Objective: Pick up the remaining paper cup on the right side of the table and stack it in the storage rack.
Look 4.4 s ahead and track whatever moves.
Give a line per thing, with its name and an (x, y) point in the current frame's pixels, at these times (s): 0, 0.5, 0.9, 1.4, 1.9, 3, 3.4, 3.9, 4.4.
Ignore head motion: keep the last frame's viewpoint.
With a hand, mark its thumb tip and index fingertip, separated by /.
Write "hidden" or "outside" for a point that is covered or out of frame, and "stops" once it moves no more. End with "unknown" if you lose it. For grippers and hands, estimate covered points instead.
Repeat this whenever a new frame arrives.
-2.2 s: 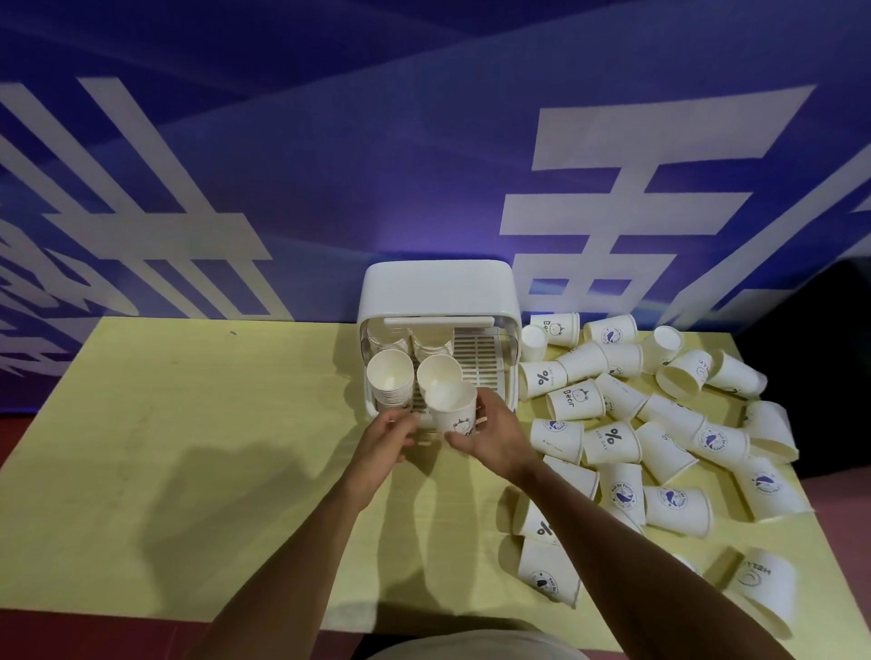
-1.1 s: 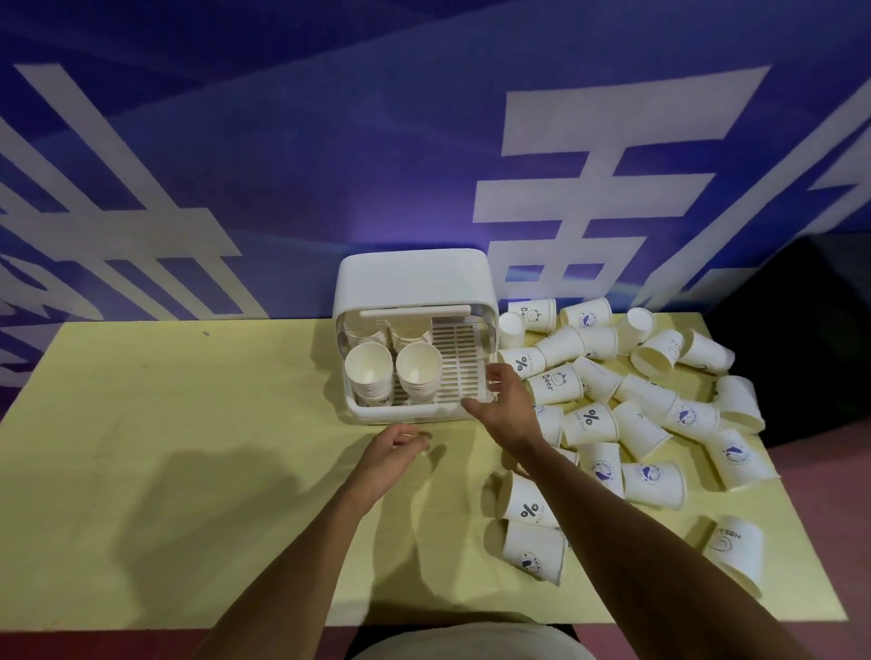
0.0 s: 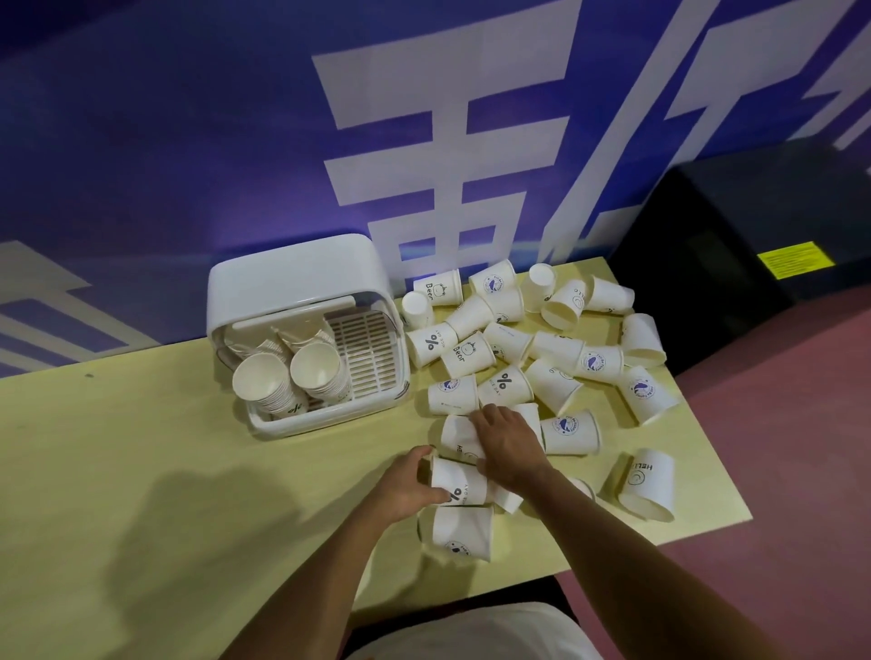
white paper cup with percent sign: (459, 483) (448, 483) (400, 457) (355, 450) (323, 462) (358, 422) (394, 377) (365, 350) (366, 365)
white paper cup with HELLO smiley: (463, 437) (455, 436) (430, 405) (367, 363) (351, 366) (358, 366) (358, 366) hidden hidden
left hand: (450, 497)/(432, 447) (444, 498)/(422, 470) (397, 460)/(377, 440) (351, 452)/(331, 426) (319, 463)/(292, 432) (367, 424)/(353, 407) (365, 410)/(353, 399) (361, 435)/(348, 423) (350, 440)/(336, 430)
right hand: (481, 458)/(472, 416) (466, 465)/(465, 416) (432, 429)/(445, 382) (374, 381)/(388, 333) (361, 391)/(366, 342) (361, 447)/(368, 400) (379, 403)/(396, 356) (357, 371)/(370, 320) (356, 386)/(369, 340)

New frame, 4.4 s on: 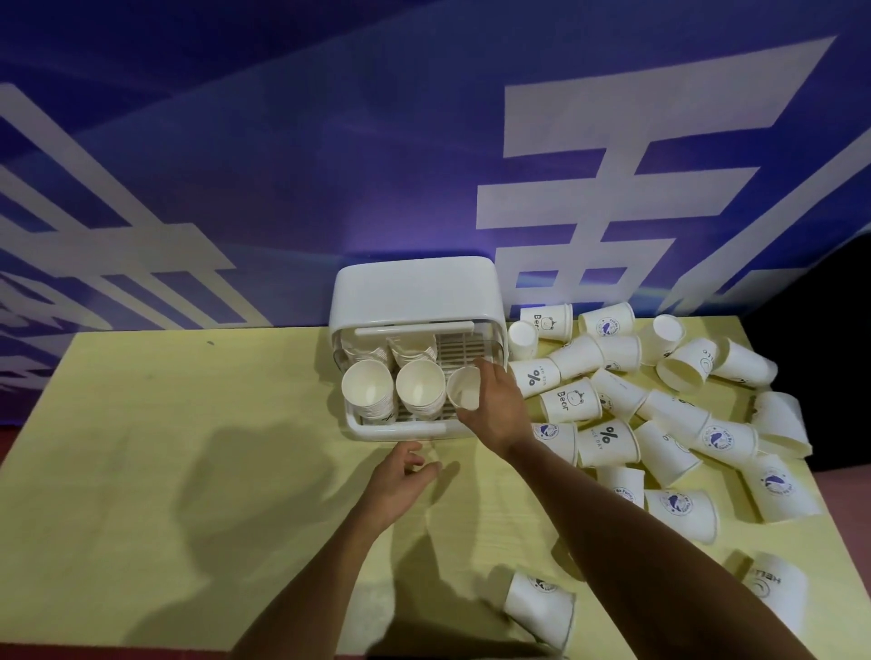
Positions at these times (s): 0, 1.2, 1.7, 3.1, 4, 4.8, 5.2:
white paper cup with blue logo: (539, 608) (539, 608) (549, 613) (466, 455) (437, 438) (454, 435) (484, 398)
white paper cup with blue logo: (555, 440) (555, 440) (555, 440) (540, 447) (483, 386) (468, 390) hidden
left hand: (440, 464)/(425, 449) (538, 581)/(532, 529) (539, 638)/(552, 568) (484, 479)/(453, 449) (450, 463)/(426, 425) (466, 458)/(443, 423) (462, 465)/(445, 418)
right hand: (455, 411)/(474, 366) (560, 471)/(579, 432) (593, 497)/(609, 459) (572, 464)/(552, 433) (472, 404)/(491, 352) (457, 440)/(474, 410) (467, 408)/(492, 362)

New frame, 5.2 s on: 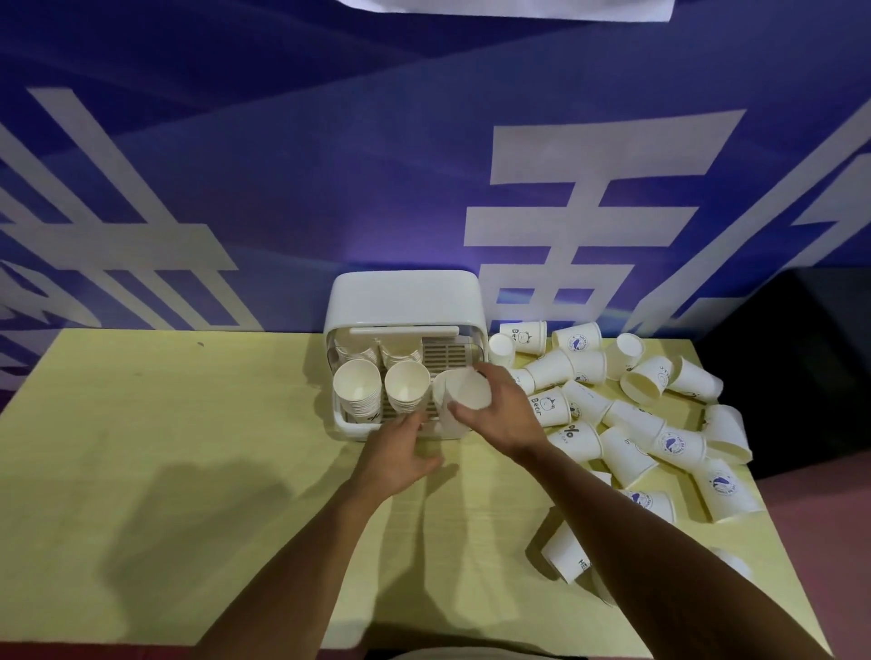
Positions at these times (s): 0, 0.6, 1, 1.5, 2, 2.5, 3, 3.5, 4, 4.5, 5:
white paper cup with blue logo: (465, 397) (450, 388) (450, 391) (450, 391) (450, 391) (450, 391) (450, 391) (450, 391) hidden hidden hidden
white paper cup with blue logo: (602, 479) (602, 479) (602, 479) (602, 479) (609, 499) (603, 495) (588, 473) (509, 448) (440, 450) (421, 447) (442, 437)
white paper cup: (627, 456) (627, 456) (627, 456) (627, 456) (627, 456) (627, 452) (635, 442) (563, 403) (467, 380) (453, 387) (455, 386)
left hand: (443, 458)/(428, 416) (425, 462)/(418, 424) (482, 474)/(473, 436) (582, 499)/(566, 463) (621, 507)/(589, 460) (618, 494)/(587, 453) (603, 480)/(574, 431) (529, 459)/(495, 414) (457, 459)/(430, 422) (431, 461)/(413, 429) (459, 452)/(438, 419)
right hand: (450, 401)/(474, 363) (440, 407)/(457, 366) (523, 441)/(544, 407) (620, 480)/(642, 447) (636, 478)/(655, 451) (623, 472)/(647, 452) (630, 453)/(656, 430) (556, 412)/(582, 378) (456, 396)/(472, 350) (445, 395)/(458, 362) (446, 424)/(464, 400)

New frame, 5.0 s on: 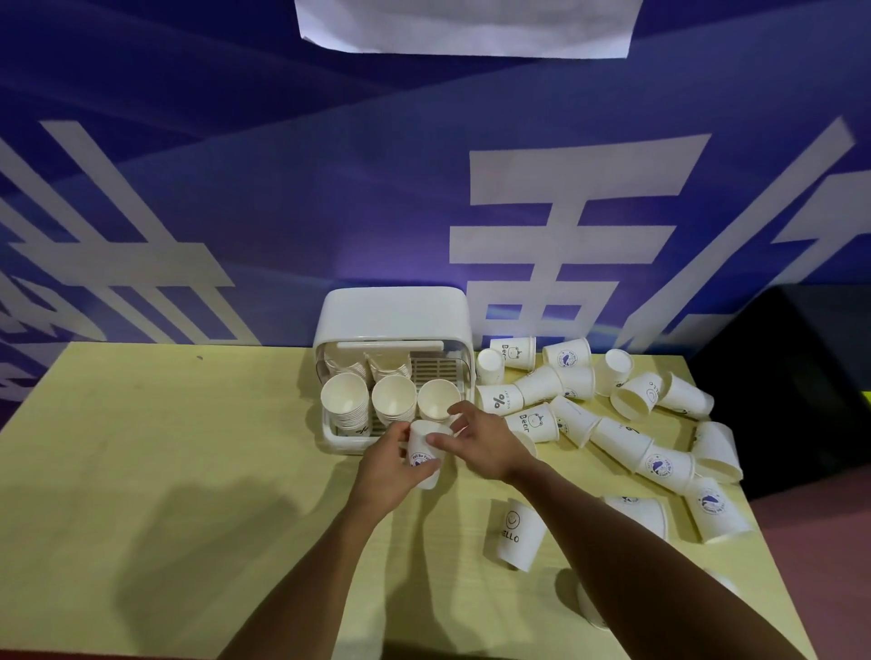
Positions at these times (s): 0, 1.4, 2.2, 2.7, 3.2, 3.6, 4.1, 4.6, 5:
white paper cup with blue logo: (426, 450) (438, 400) (438, 400) (438, 400) (438, 400) hidden hidden hidden hidden
white paper cup with percent sign: hidden hidden (515, 453) (510, 450) (510, 424) (459, 385) (438, 397) (436, 393) hidden
white paper cup with HELLO smiley: (520, 535) (520, 535) (518, 533) (516, 532) (482, 497) (444, 466) (407, 460) (420, 429) (444, 381)
left hand: (440, 466)/(422, 433) (439, 476)/(423, 450) (532, 533)/(504, 493) (535, 546)/(506, 509) (499, 509)/(471, 468) (463, 483)/(438, 446) (417, 478)/(395, 445) (436, 446)/(414, 414) (441, 440)/(419, 407)
right hand: (428, 437)/(448, 414) (459, 427)/(480, 377) (515, 473)/(541, 434) (505, 472)/(531, 428) (504, 445)/(525, 406) (446, 403)/(469, 354) (427, 417)/(453, 367) (428, 409)/(447, 395) (433, 385)/(451, 356)

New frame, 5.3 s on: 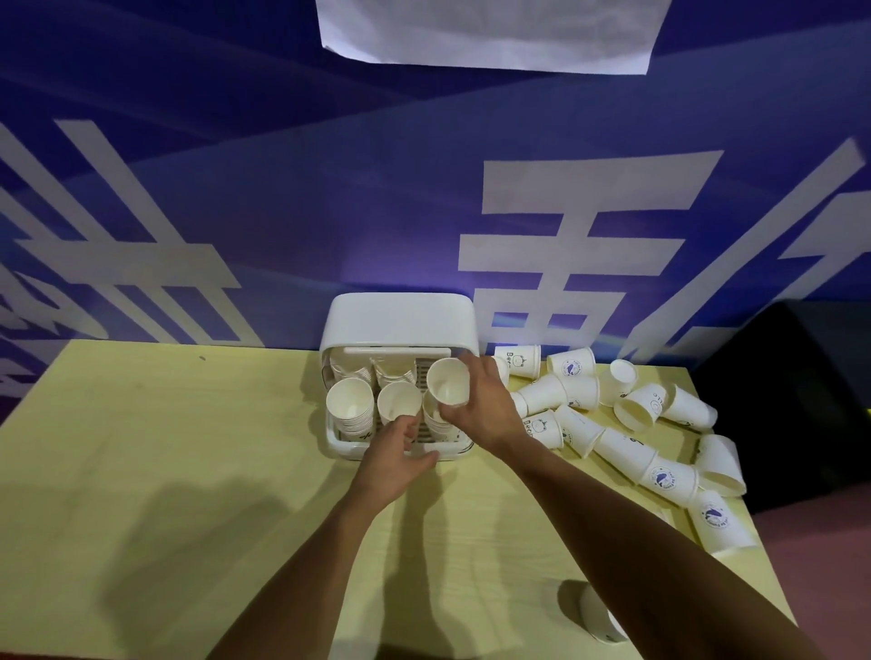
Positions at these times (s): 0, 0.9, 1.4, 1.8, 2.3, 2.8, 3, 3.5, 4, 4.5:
white paper cup with HELLO smiley: (448, 385) (443, 404) (443, 404) (443, 404) (443, 404) (443, 404) (443, 404) (443, 404) hidden hidden
white paper cup with deer print: (543, 430) (543, 430) (543, 430) (548, 428) (543, 436) (538, 437) (520, 437) (471, 457) (417, 463) (411, 448)
white paper cup: (578, 430) (578, 430) (578, 430) (577, 423) (571, 421) (583, 407) (569, 398) (488, 388) (445, 398) (445, 402)
left hand: (439, 455)/(420, 425) (507, 464)/(490, 433) (570, 459)/(545, 423) (558, 445)/(541, 409) (542, 449)/(533, 415) (550, 453)/(528, 416) (533, 453)/(510, 417) (480, 479)/(464, 446) (425, 486)/(408, 452) (425, 465)/(406, 439)
right hand: (433, 405)/(456, 354) (532, 443)/(559, 410) (586, 453)/(610, 428) (575, 445)/(594, 420) (575, 440)/(593, 418) (573, 411)/(605, 392) (555, 402)/(588, 380) (475, 405)/(502, 361) (434, 418)/(456, 368) (428, 429)/(445, 414)

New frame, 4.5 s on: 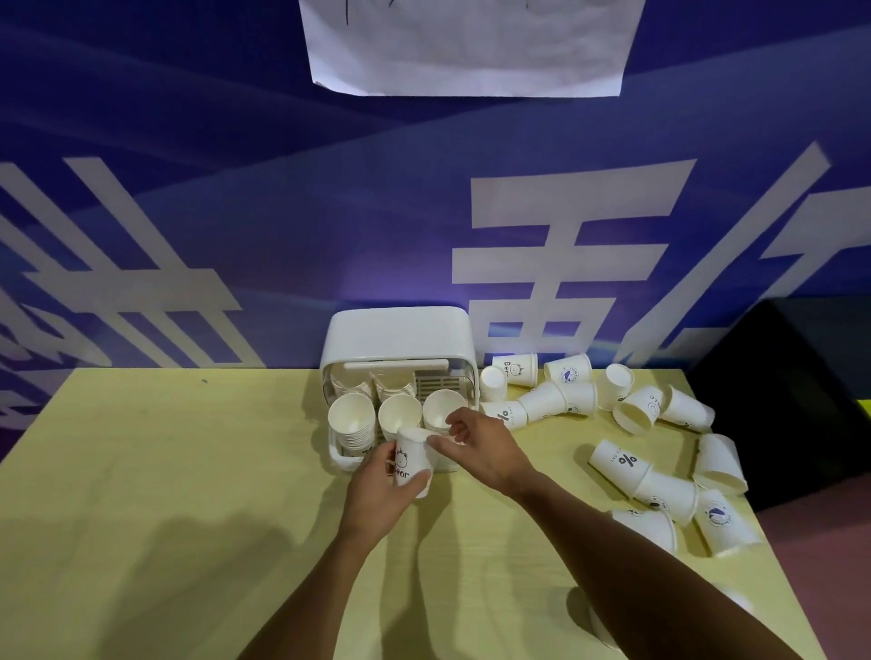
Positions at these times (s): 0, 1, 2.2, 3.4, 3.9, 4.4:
white paper cup with deer print: (414, 459) (403, 408) stops
stack of white paper cups: (445, 416) (445, 416) (441, 412) (439, 395) stops
left hand: (427, 475)/(408, 450) (397, 484)/(382, 455) (419, 489)/(408, 464) (390, 421)/(407, 449) (399, 427)/(412, 452) (531, 467)/(526, 490)
right hand: (430, 438)/(446, 424) (387, 426)/(414, 379) (428, 428)/(457, 398) (437, 418)/(455, 389) (498, 445)/(513, 426) (616, 483)/(628, 464)

